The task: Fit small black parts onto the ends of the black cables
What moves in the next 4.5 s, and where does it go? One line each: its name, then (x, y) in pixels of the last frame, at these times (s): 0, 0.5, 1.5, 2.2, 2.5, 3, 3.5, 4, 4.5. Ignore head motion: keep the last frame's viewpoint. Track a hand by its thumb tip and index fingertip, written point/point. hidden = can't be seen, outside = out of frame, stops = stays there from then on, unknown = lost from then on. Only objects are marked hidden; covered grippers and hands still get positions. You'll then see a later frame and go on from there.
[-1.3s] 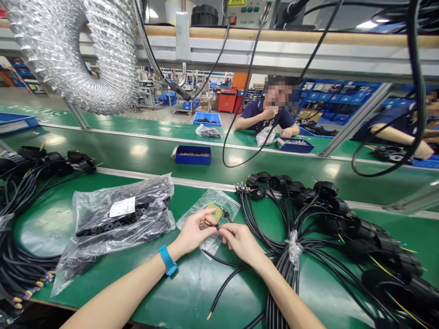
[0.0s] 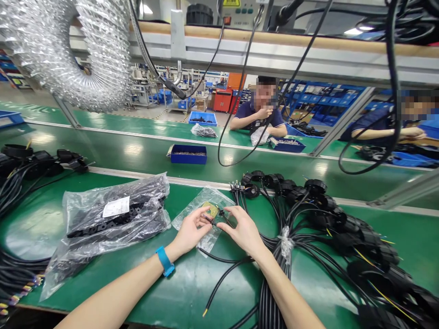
small black plastic part: (215, 221) (216, 217) (214, 228) (251, 190) hidden hidden hidden hidden hidden
left hand: (213, 226)/(211, 208) (212, 227)/(207, 208) (216, 231)/(215, 225) (234, 280)/(232, 254) (226, 275)/(226, 275) (213, 235)/(210, 235) (186, 198)/(185, 199) (143, 205)/(142, 209) (138, 210)/(141, 210)
right hand: (219, 224)/(224, 212) (221, 223)/(220, 220) (217, 230)/(219, 241) (249, 194)/(249, 195) (241, 196)/(246, 200) (219, 223)/(218, 221) (221, 220)/(218, 222) (222, 218)/(219, 214) (219, 219)/(218, 216)

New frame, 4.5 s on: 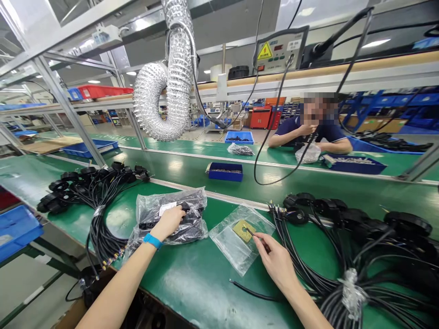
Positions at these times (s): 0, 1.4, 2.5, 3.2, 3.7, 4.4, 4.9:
small black plastic part: (185, 207) (244, 226) (245, 239) (249, 245) (249, 243) stops
left hand: (182, 217)/(183, 218) (243, 227)/(250, 226) (247, 245)/(247, 239) (250, 249)/(253, 245) (248, 246)/(249, 242) (250, 246)/(246, 225) (250, 248)/(248, 225)
right hand: (255, 240)/(254, 237) (258, 240)/(254, 245) (257, 248)/(255, 250) (254, 246)/(252, 255) (254, 248)/(250, 251) (254, 246)/(251, 245) (254, 247)/(250, 251)

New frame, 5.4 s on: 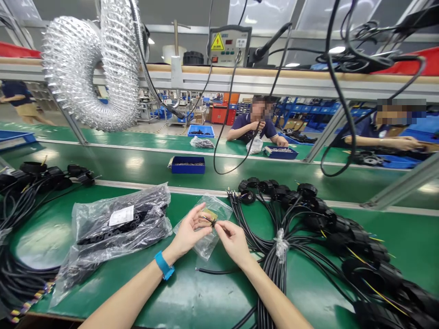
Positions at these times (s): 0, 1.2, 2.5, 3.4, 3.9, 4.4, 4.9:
small black plastic part: (213, 223) (236, 195) hidden hidden hidden hidden hidden
small black plastic part: hidden hidden hidden (141, 206) (203, 209) (205, 212) (206, 221)
left hand: (211, 229)/(207, 207) (213, 248)/(210, 246) (144, 213)/(142, 216) (139, 209)/(138, 212) (203, 207)/(207, 207) (205, 215)/(208, 211) (208, 227)/(208, 222)
right hand: (217, 228)/(214, 228) (237, 198)/(239, 197) (216, 219)/(216, 221) (213, 219)/(213, 219) (216, 219)/(214, 222) (215, 221)/(212, 223) (214, 224)/(213, 228)

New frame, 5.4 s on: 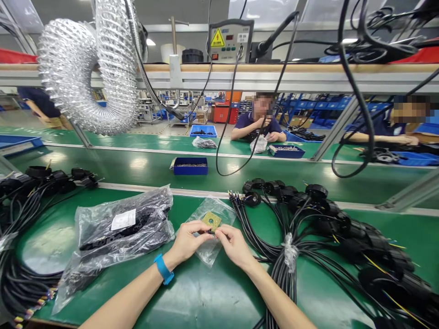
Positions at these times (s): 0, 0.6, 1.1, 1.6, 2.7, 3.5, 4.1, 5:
left hand: (213, 236)/(213, 232) (213, 232)/(212, 228) (214, 240)/(215, 237) (214, 237)/(214, 234) (215, 237)/(216, 232) (226, 274)/(229, 270) (224, 268)/(226, 265) (224, 264)/(223, 261)
right hand: (216, 231)/(220, 242) (215, 230)/(213, 233) (214, 234)/(217, 246) (215, 235)/(217, 243) (216, 232)/(216, 239) (247, 209)/(247, 196) (262, 321)/(261, 313) (209, 226)/(206, 226)

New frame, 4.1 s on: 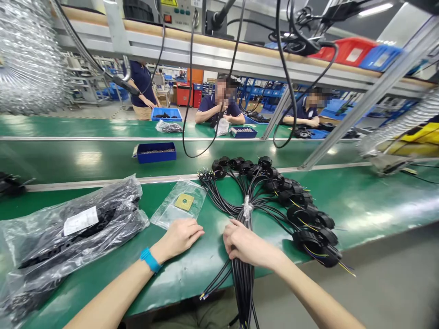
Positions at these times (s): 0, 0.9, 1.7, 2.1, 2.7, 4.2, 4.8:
small black plastic part: hidden hidden hidden hidden (161, 199) (185, 209) (187, 211)
left hand: (201, 233)/(202, 231) (201, 230)/(200, 229) (150, 203)/(146, 209) (114, 211)/(116, 211) (162, 199)/(160, 198) (186, 211)/(186, 208) (189, 213)/(188, 211)
right hand: (232, 260)/(231, 255) (185, 203)/(181, 204) (194, 204)/(193, 204) (193, 204)/(191, 204) (194, 205)/(191, 205) (193, 211)/(191, 212) (191, 211)/(190, 216)

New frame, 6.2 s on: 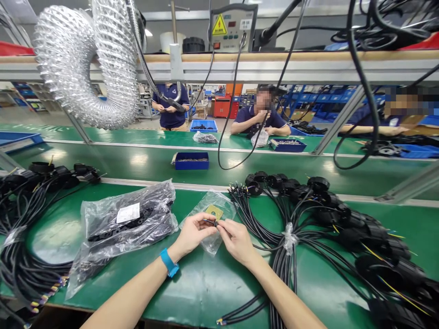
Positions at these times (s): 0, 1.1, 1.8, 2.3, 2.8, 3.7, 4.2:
tied bundle of black cables with round housings: (289, 239) (291, 235) (289, 240) (288, 239) (286, 239) (280, 237) (285, 238)
left hand: (216, 231)/(216, 219) (161, 208)/(159, 213) (155, 217)/(154, 215) (155, 215)/(154, 215) (156, 213)/(155, 213) (156, 212)/(155, 212) (152, 216)/(154, 213)
right hand: (219, 229)/(216, 226) (239, 189)/(240, 189) (237, 325)/(242, 308) outside/(272, 281) outside/(258, 308) (224, 297)/(222, 284) (215, 252)/(216, 258)

